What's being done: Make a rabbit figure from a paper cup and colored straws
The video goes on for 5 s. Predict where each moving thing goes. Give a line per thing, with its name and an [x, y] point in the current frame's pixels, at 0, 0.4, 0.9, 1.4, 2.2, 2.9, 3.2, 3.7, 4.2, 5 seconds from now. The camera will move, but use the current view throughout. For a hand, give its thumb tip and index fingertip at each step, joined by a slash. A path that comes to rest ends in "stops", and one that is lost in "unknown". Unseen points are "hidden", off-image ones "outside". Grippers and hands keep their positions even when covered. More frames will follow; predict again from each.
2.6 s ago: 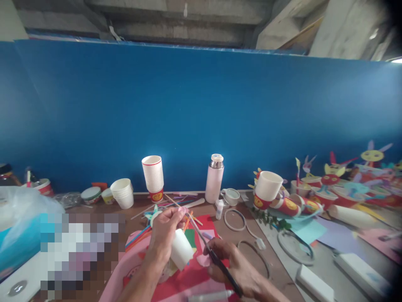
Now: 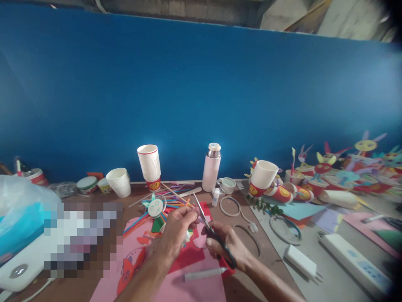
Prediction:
black-handled scissors: [211, 232] [211, 233] [211, 235] [210, 237] [211, 239] [213, 241] [214, 242] [216, 242] [219, 243] [232, 224]
small pink paper circle: [196, 213] [197, 214] [193, 213] [191, 215] [190, 217] hidden hidden hidden hidden [186, 216]
left hand: [198, 213]/[198, 218] [200, 214]/[200, 217] [198, 215]/[198, 218] [195, 219]/[196, 223] [196, 223]/[195, 227] [193, 229]/[195, 231] [191, 232]/[195, 236] [191, 234]/[195, 236] [192, 235]/[194, 239] [189, 216]/[184, 222]
right hand: [206, 243]/[205, 237] [206, 243]/[205, 237] [207, 248]/[206, 241] [206, 251]/[204, 242] [207, 255]/[204, 245] [214, 260]/[209, 250] [217, 263]/[212, 252] [219, 265]/[214, 252] [222, 265]/[216, 251] [234, 228]/[230, 216]

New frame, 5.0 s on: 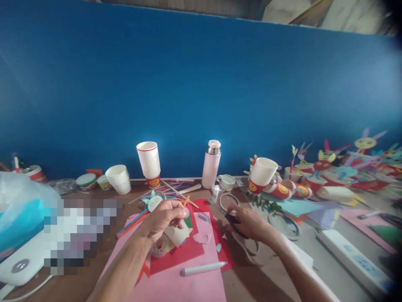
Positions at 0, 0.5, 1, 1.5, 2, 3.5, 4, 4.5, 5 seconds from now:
black-handled scissors: [231, 220] [232, 222] [232, 217] [226, 205] [218, 218] [214, 222] [213, 228] stops
small pink paper circle: [186, 212] [187, 208] [187, 206] [197, 222] [207, 235] [200, 215] [194, 209] stops
left hand: [189, 212]/[184, 218] [189, 208]/[185, 216] [190, 206]/[186, 214] [199, 222]/[196, 227] [207, 236]/[205, 243] [198, 211]/[195, 216] [193, 209]/[194, 210] stops
right hand: [233, 224]/[230, 213] [239, 225]/[230, 214] [241, 222]/[233, 214] [229, 214]/[222, 206] [212, 234]/[213, 214] [218, 230]/[211, 224] [215, 240]/[208, 229] stops

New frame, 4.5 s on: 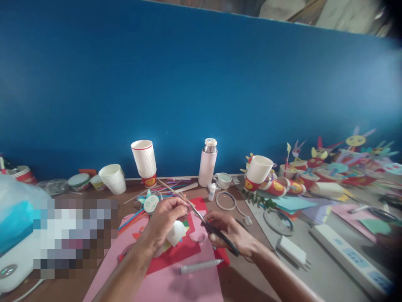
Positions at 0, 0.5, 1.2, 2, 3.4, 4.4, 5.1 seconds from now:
black-handled scissors: [208, 226] [209, 227] [209, 227] [210, 227] [224, 228] stops
small pink paper circle: [190, 208] [190, 208] [189, 208] [188, 210] [185, 202] [174, 240] [173, 236]
left hand: [189, 208]/[189, 210] [189, 208]/[189, 211] [189, 208]/[188, 211] [188, 210]/[189, 214] [186, 201]/[185, 210] [173, 237]/[178, 248] [171, 237]/[177, 243]
right hand: [209, 238]/[204, 227] [209, 239]/[205, 226] [208, 240]/[205, 227] [211, 243]/[205, 228] [233, 235]/[228, 228] [175, 241]/[176, 243] [173, 234]/[176, 237]

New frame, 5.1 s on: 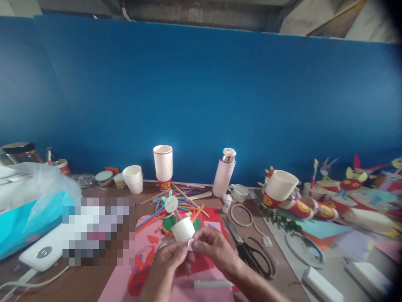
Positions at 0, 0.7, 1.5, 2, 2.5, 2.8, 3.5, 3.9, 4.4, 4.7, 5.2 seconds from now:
small pink paper circle: [191, 244] [194, 242] [191, 249] [191, 252] [192, 253] [191, 254] [190, 255] [190, 255] [193, 248] [190, 249] [190, 251]
left hand: [189, 245]/[194, 253] [195, 252]/[194, 283] [194, 253]/[196, 260] [193, 252]/[191, 264] [192, 255]/[192, 267] [191, 256]/[188, 268] [190, 254]/[190, 264] [187, 254]/[190, 266] [190, 253]/[189, 268] [193, 254]/[195, 262] [193, 254]/[194, 264]
right hand: [191, 242]/[193, 245] [197, 236]/[198, 243] [192, 246]/[195, 245] [194, 257]/[192, 256] [195, 254]/[191, 260] [193, 257]/[190, 259] [197, 258]/[191, 253] [195, 255]/[191, 252] [203, 244]/[196, 247] [200, 254]/[191, 253] [201, 257]/[192, 257]

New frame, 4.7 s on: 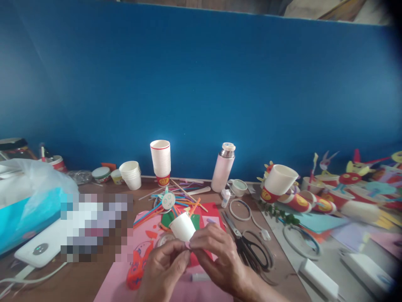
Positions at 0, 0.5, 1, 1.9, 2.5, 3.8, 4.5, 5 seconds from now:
white paper cup rabbit with green head: [182, 227] [182, 227] [182, 227] [182, 227] [182, 227] [186, 234] [186, 237] [179, 248]
small pink paper circle: [187, 245] [187, 247] [188, 248] [199, 233] [199, 238] [210, 217] hidden hidden
small pink paper circle: hidden hidden hidden [191, 258] [192, 238] [186, 269] stops
left hand: [191, 250]/[193, 257] [190, 250]/[192, 259] [190, 252]/[191, 262] [194, 261]/[189, 276] [194, 246]/[195, 249] [199, 203]/[197, 214] [200, 208]/[197, 220] [196, 214]/[198, 221]
right hand: [198, 249]/[189, 249] [199, 252]/[189, 253] [196, 257]/[190, 254] [203, 228]/[204, 238] [200, 239]/[200, 247] [214, 219]/[211, 221] [213, 225]/[208, 227] [211, 224]/[207, 228]

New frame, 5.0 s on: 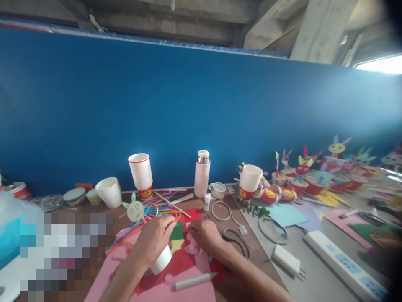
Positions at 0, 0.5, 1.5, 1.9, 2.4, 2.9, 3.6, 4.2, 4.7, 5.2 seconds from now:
white paper cup rabbit with green head: [160, 258] [165, 264] [161, 273] [161, 270] [165, 263] [163, 267] [151, 263] [148, 262] [153, 261] [159, 249]
left hand: [175, 221]/[178, 228] [177, 224]/[183, 231] [180, 233]/[183, 241] [181, 232]/[182, 239] [182, 235]/[184, 244] [179, 234]/[181, 245] [169, 227]/[170, 238] [164, 228]/[165, 239] [169, 226]/[167, 241] [170, 221]/[175, 225]
right hand: [193, 229]/[190, 235] [171, 274]/[171, 247] [167, 274]/[163, 253] [165, 273]/[163, 250] [161, 271]/[162, 255] [163, 266]/[165, 242] [208, 199]/[205, 197] [213, 201]/[209, 203] [214, 205]/[214, 200] [207, 203]/[206, 200]

